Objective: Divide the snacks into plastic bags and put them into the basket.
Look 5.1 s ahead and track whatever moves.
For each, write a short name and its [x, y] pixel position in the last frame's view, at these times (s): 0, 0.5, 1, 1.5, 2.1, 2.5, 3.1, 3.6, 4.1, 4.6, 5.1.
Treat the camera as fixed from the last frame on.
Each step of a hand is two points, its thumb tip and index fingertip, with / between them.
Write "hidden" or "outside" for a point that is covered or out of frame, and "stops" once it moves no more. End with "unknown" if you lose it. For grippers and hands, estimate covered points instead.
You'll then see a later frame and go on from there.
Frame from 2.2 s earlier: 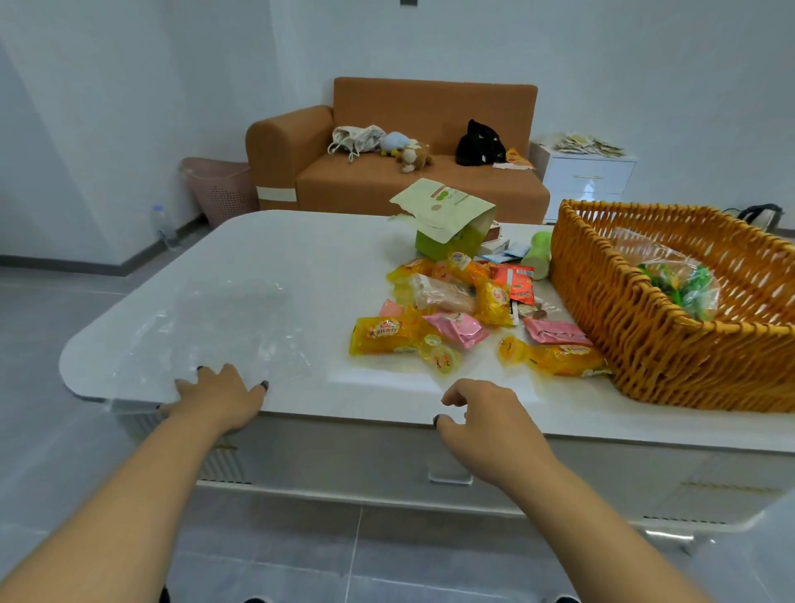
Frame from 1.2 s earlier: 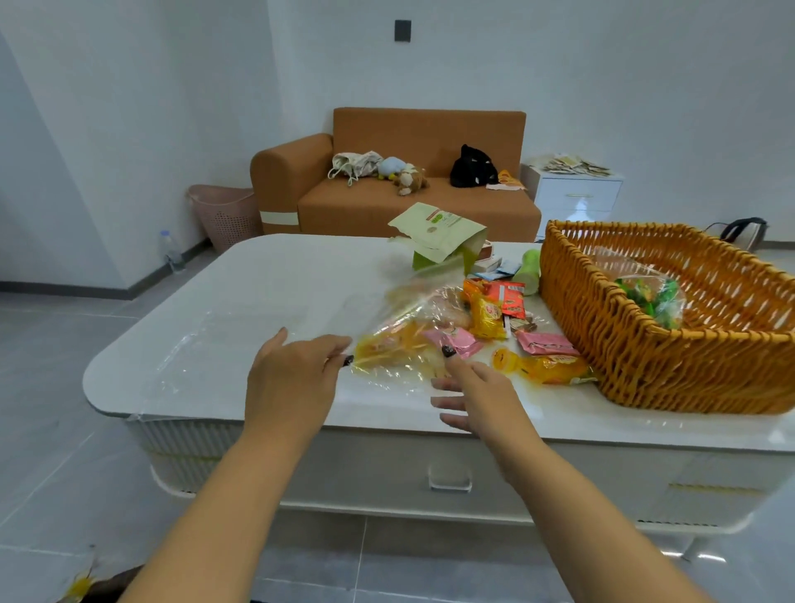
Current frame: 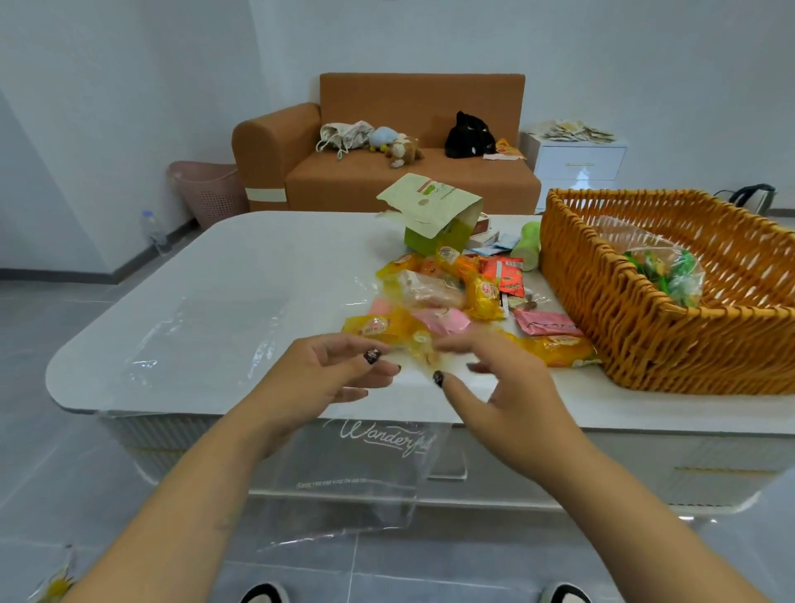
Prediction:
clear plastic bag with white lettering: [360, 454] [399, 451] [398, 445] [440, 464] [448, 493] [429, 495] [403, 496] [474, 438] [470, 403] [474, 440] [459, 453]
left hand: [371, 356]/[389, 354] [385, 373]/[382, 320] [373, 357]/[373, 355] [389, 375]/[377, 335] [402, 405]/[421, 397] [411, 400]/[411, 402] [409, 407]/[408, 399] [414, 441]/[417, 418] [385, 345]/[404, 353] [379, 343]/[412, 357] [372, 356]/[408, 380]
right hand: [439, 372]/[432, 342] [443, 385]/[436, 392] [444, 399]/[444, 384] [484, 363]/[479, 367] [455, 374]/[433, 401] [420, 455]/[392, 407] [417, 462]/[417, 458] [554, 358]/[549, 359] [516, 394]/[480, 367] [452, 443]/[409, 382] [415, 430]/[364, 406]

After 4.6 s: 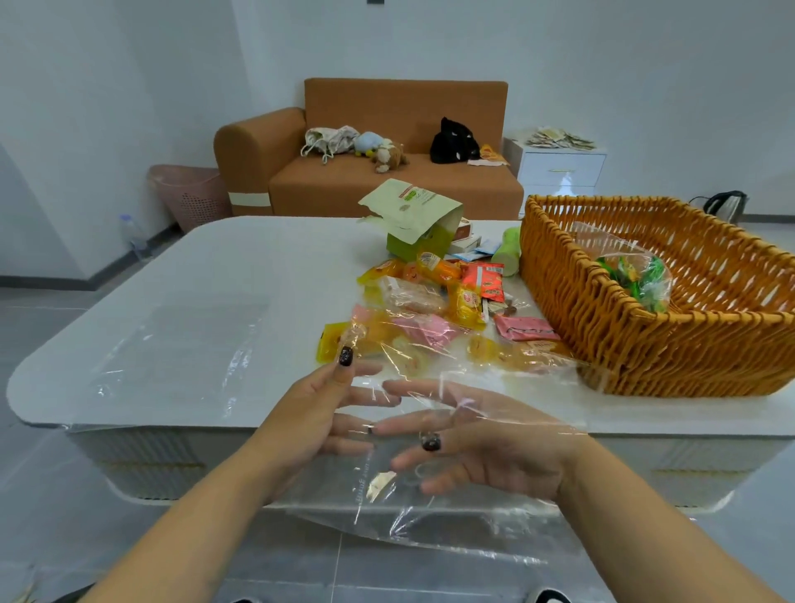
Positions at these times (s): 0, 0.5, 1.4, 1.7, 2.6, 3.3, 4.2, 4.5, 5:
clear plastic bag with white lettering: [447, 448] [430, 461] [341, 376] [350, 366] [384, 363] [397, 407] [442, 436] [442, 419] [437, 396]
yellow bread packet: [537, 357] [537, 357] [519, 351] [523, 384] [531, 334] [474, 424] [393, 407] [405, 403] [373, 369]
left hand: [352, 351]/[386, 364] [346, 364]/[383, 388] [244, 329]/[293, 349] [245, 314]/[295, 335] [274, 312]/[324, 332] [305, 328]/[325, 329] [377, 367]/[391, 353] [381, 356]/[387, 354] [362, 333]/[389, 324]
right hand: [422, 452]/[381, 391] [383, 440]/[336, 415] [495, 351]/[522, 348] [511, 394]/[552, 355] [508, 352]/[537, 293] [457, 420]/[443, 393] [393, 408]/[385, 392] [411, 411]/[385, 384] [388, 378]/[379, 355]

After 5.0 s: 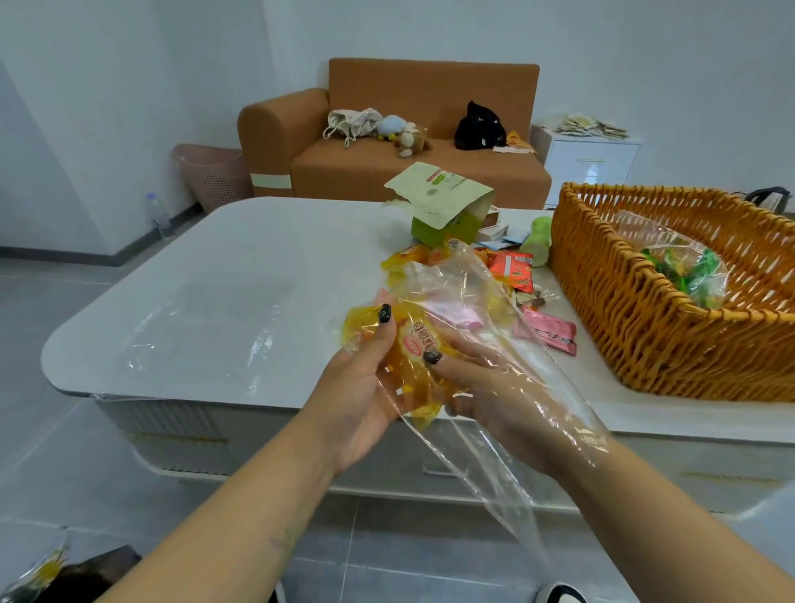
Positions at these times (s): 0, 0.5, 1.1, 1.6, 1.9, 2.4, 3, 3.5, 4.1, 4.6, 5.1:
clear plastic bag with white lettering: [472, 385] [463, 386] [279, 339] [251, 327] [261, 316] [341, 306] [362, 310] [413, 315] [494, 355] [501, 385] [500, 387]
yellow bread packet: [407, 354] [382, 360] [216, 322] [176, 325] [181, 319] [282, 310] [284, 302] [339, 314] [439, 382] [447, 420] [454, 429]
yellow bread packet: [360, 323] [360, 323] [360, 323] [353, 341] [385, 312] [417, 367] [529, 384] [489, 367] [524, 341] [491, 352] [494, 356]
left hand: [396, 316]/[422, 309] [388, 304]/[422, 313] [213, 276]/[219, 286] [164, 276]/[170, 291] [164, 272]/[166, 291] [280, 267]/[287, 269] [271, 253]/[290, 263] [333, 270]/[356, 272] [403, 327]/[413, 340] [437, 350]/[442, 342] [436, 348]/[453, 349]
right hand: [422, 364]/[412, 341] [390, 365]/[386, 348] [429, 339]/[421, 331] [371, 348]/[387, 343] [408, 314]/[424, 321] [428, 341]/[428, 319] [505, 379]/[490, 315] [459, 379]/[480, 291] [497, 370]/[497, 323] [492, 381]/[492, 340] [495, 389]/[491, 326]

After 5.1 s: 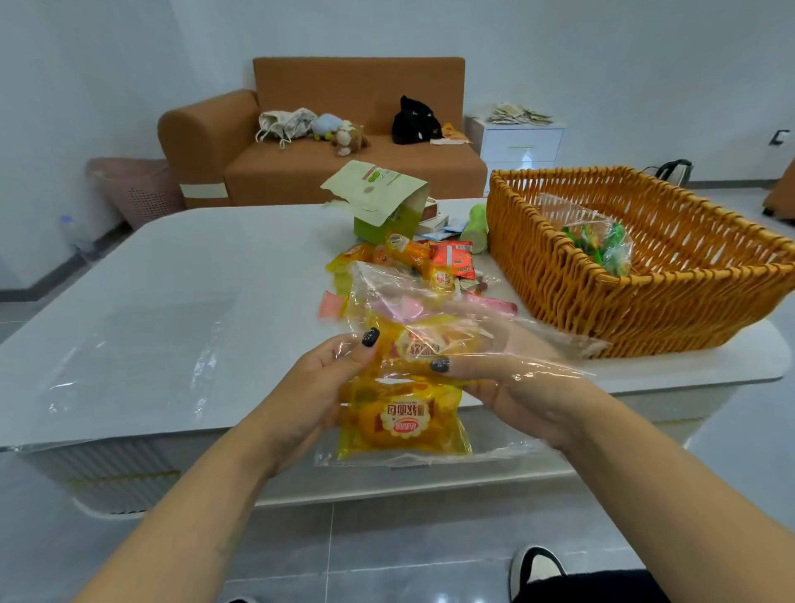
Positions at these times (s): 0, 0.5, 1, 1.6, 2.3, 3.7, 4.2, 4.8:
clear plastic bag with white lettering: [441, 373] [440, 388] [377, 342] [315, 313] [290, 292] [342, 327] [326, 318] [354, 319]
yellow bread packet: [402, 420] [396, 445] [370, 396] [323, 360] [302, 337] [310, 386] [300, 377] [320, 384]
yellow bread packet: [417, 346] [393, 370] [337, 347] [276, 330] [250, 311] [289, 326] [277, 324] [306, 331]
yellow-orange bread packet: [407, 251] [407, 251] [407, 251] [407, 251] [394, 241] [506, 272] [506, 279] [479, 292]
yellow-orange bread packet: [440, 279] [440, 279] [440, 279] [442, 298] [424, 280] [544, 338] [551, 342] [528, 353]
left hand: [375, 344]/[395, 343] [380, 352]/[390, 338] [326, 312]/[326, 322] [251, 310]/[258, 329] [227, 299]/[245, 311] [256, 289]/[285, 290] [233, 279]/[260, 282] [261, 287]/[295, 289]
right hand: [434, 376]/[429, 315] [413, 359]/[396, 354] [415, 316]/[413, 314] [407, 274]/[431, 255] [389, 257]/[400, 238] [531, 258]/[517, 239] [536, 252]/[536, 264] [504, 271]/[515, 298]

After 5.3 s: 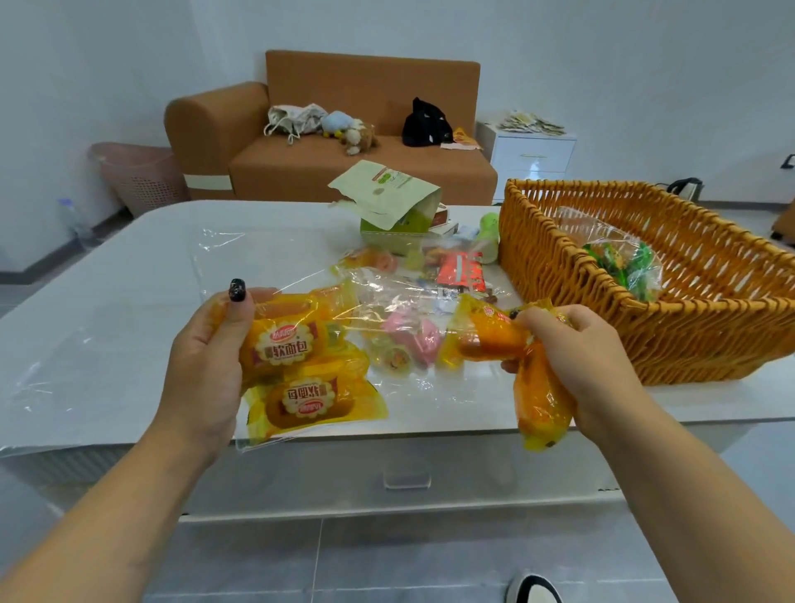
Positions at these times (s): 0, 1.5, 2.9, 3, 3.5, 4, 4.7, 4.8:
clear plastic bag with white lettering: [348, 333] [399, 372] [378, 385] [376, 382] [382, 388] [391, 378] [391, 417] [394, 417]
yellow bread packet: [311, 398] [347, 441] [329, 435] [331, 435] [329, 447] [354, 446] [347, 490] [350, 492]
yellow bread packet: [288, 336] [338, 377] [321, 361] [323, 359] [328, 378] [343, 382] [340, 423] [344, 425]
yellow-orange bread packet: [484, 332] [444, 332] [440, 337] [443, 326] [419, 345] [438, 332] [412, 368] [416, 368]
yellow-orange bread packet: [543, 392] [534, 408] [525, 425] [521, 425] [501, 447] [512, 438] [520, 469] [526, 473]
left hand: [238, 294]/[274, 290] [310, 327]/[338, 328] [305, 317]/[327, 325] [303, 311]/[325, 313] [313, 325]/[334, 315] [346, 332]/[344, 337] [371, 384]/[371, 354] [377, 384]/[376, 358]
right hand: [513, 312]/[522, 314] [486, 356]/[476, 346] [490, 352]/[474, 318] [491, 347]/[476, 304] [461, 379]/[438, 348] [460, 384]/[450, 329] [446, 401]/[440, 388] [447, 405]/[443, 392]

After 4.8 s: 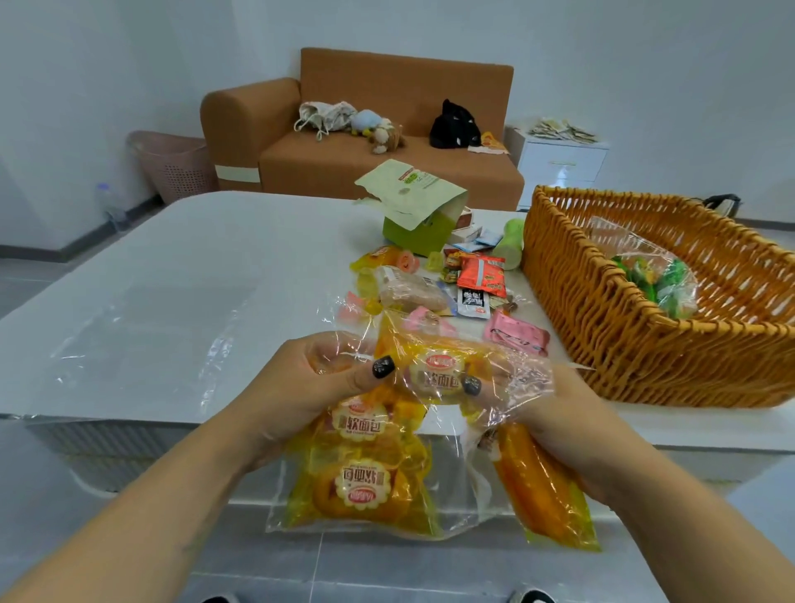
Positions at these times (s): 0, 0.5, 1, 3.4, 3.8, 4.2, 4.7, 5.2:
clear plastic bag with white lettering: [410, 416] [439, 404] [447, 433] [483, 455] [487, 474] [487, 458] [492, 438] [472, 448]
yellow bread packet: [363, 487] [391, 471] [397, 499] [418, 521] [434, 533] [432, 521] [438, 507] [403, 496]
yellow bread packet: [360, 420] [388, 411] [393, 429] [417, 451] [431, 461] [435, 454] [427, 433] [404, 421]
yellow-orange bread packet: [435, 369] [439, 355] [430, 368] [448, 383] [447, 391] [443, 379] [432, 358] [415, 358]
yellow-orange bread packet: [542, 485] [540, 488] [626, 498] [587, 530] [576, 520] [566, 512] [571, 471] [527, 470]
left hand: [397, 383]/[395, 357] [413, 362]/[399, 328] [423, 371]/[420, 357] [445, 371]/[441, 355] [473, 402]/[448, 368] [448, 364]/[443, 346] [446, 359]/[444, 356] [423, 404]/[422, 371]
right hand: [463, 410]/[460, 396] [485, 404]/[471, 383] [537, 423]/[483, 389] [483, 408]/[468, 418] unknown

